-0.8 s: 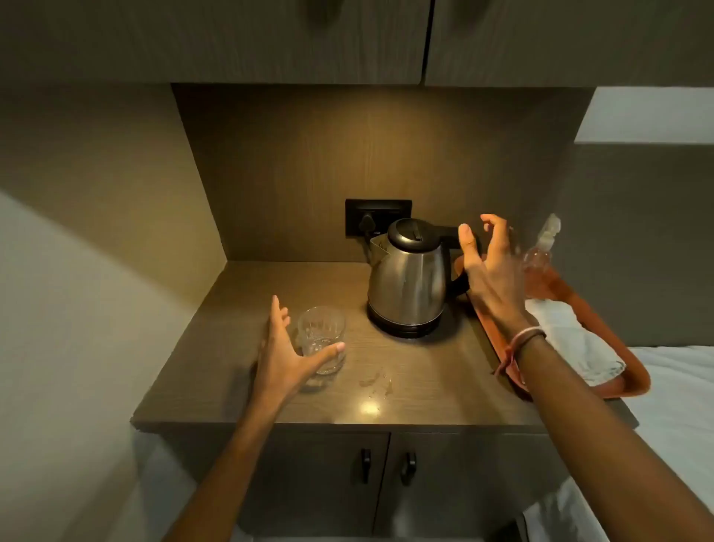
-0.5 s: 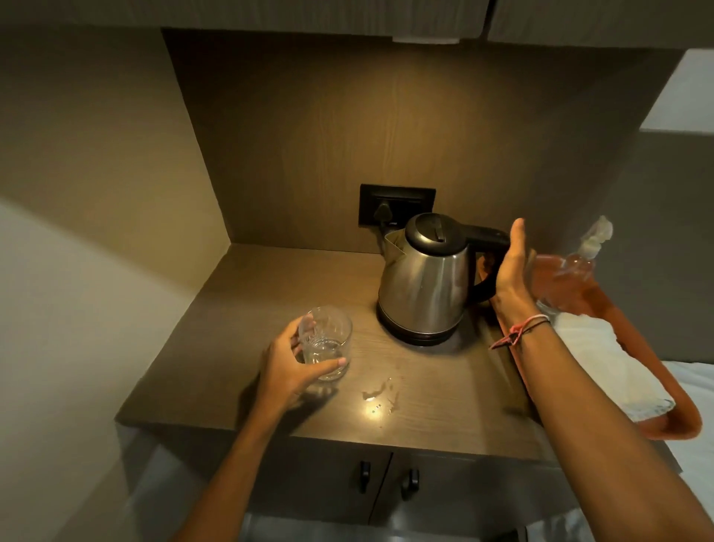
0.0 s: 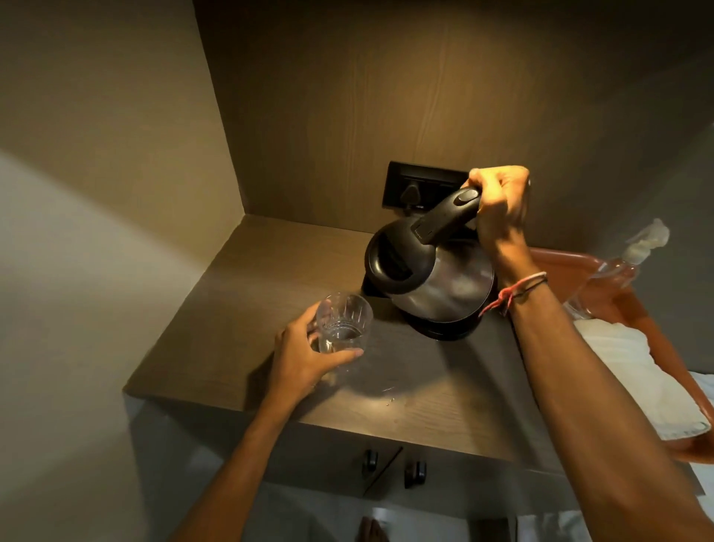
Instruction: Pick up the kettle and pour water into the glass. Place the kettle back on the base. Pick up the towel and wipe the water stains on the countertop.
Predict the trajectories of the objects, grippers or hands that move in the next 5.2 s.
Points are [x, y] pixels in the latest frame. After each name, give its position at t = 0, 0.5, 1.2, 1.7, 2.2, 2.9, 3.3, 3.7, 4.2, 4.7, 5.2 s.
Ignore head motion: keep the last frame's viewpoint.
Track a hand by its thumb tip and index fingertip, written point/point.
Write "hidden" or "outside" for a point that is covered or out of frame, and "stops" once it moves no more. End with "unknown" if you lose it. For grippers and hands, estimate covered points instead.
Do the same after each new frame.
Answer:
stainless steel electric kettle: [433, 270] [423, 257] [423, 253] [425, 254] [429, 264] [459, 272] stops
white folded towel: [636, 377] [636, 377] [636, 377] [636, 377] [636, 377] [636, 377] [636, 377] [636, 377] [625, 383] [667, 357] [496, 354]
left hand: [364, 356]/[330, 303] [361, 352]/[330, 302] [361, 352]/[335, 302] [361, 353]/[333, 300] [364, 342]/[320, 274] [442, 287]/[433, 244] [435, 249]/[399, 177] [541, 278]/[513, 190] [616, 359]/[590, 319] [658, 346]/[627, 289] [364, 355]/[303, 288]
right hand: [478, 175]/[474, 202] [445, 153]/[462, 186] [445, 135]/[452, 176] [444, 133]/[451, 177] [487, 164]/[484, 192] [560, 227]/[545, 236] [496, 221]/[524, 178] [589, 280]/[656, 217] [638, 354]/[635, 347] [677, 336]/[637, 310] [474, 384]/[537, 337]

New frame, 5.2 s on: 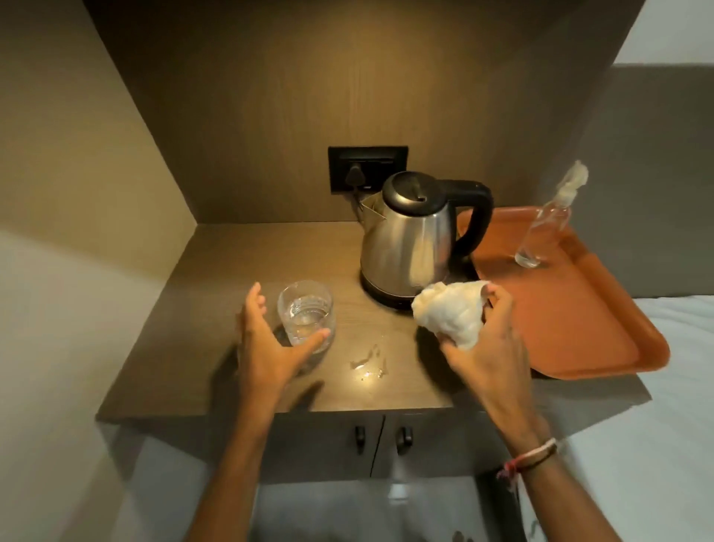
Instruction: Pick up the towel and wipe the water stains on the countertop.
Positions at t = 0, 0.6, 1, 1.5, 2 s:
clear drinking glass: [307, 316] [226, 307] [204, 304] [314, 326] [328, 317]
white folded towel: [451, 311] [360, 339] [282, 388] [445, 336] [469, 318]
left hand: [329, 335]/[259, 283] [261, 332]/[222, 288] [241, 326]/[202, 283] [340, 345]/[305, 306] [362, 314]/[308, 271]
right hand: [435, 343]/[484, 288] [330, 361]/[344, 313] [301, 403]/[277, 387] [462, 334]/[440, 320] [491, 299]/[478, 304]

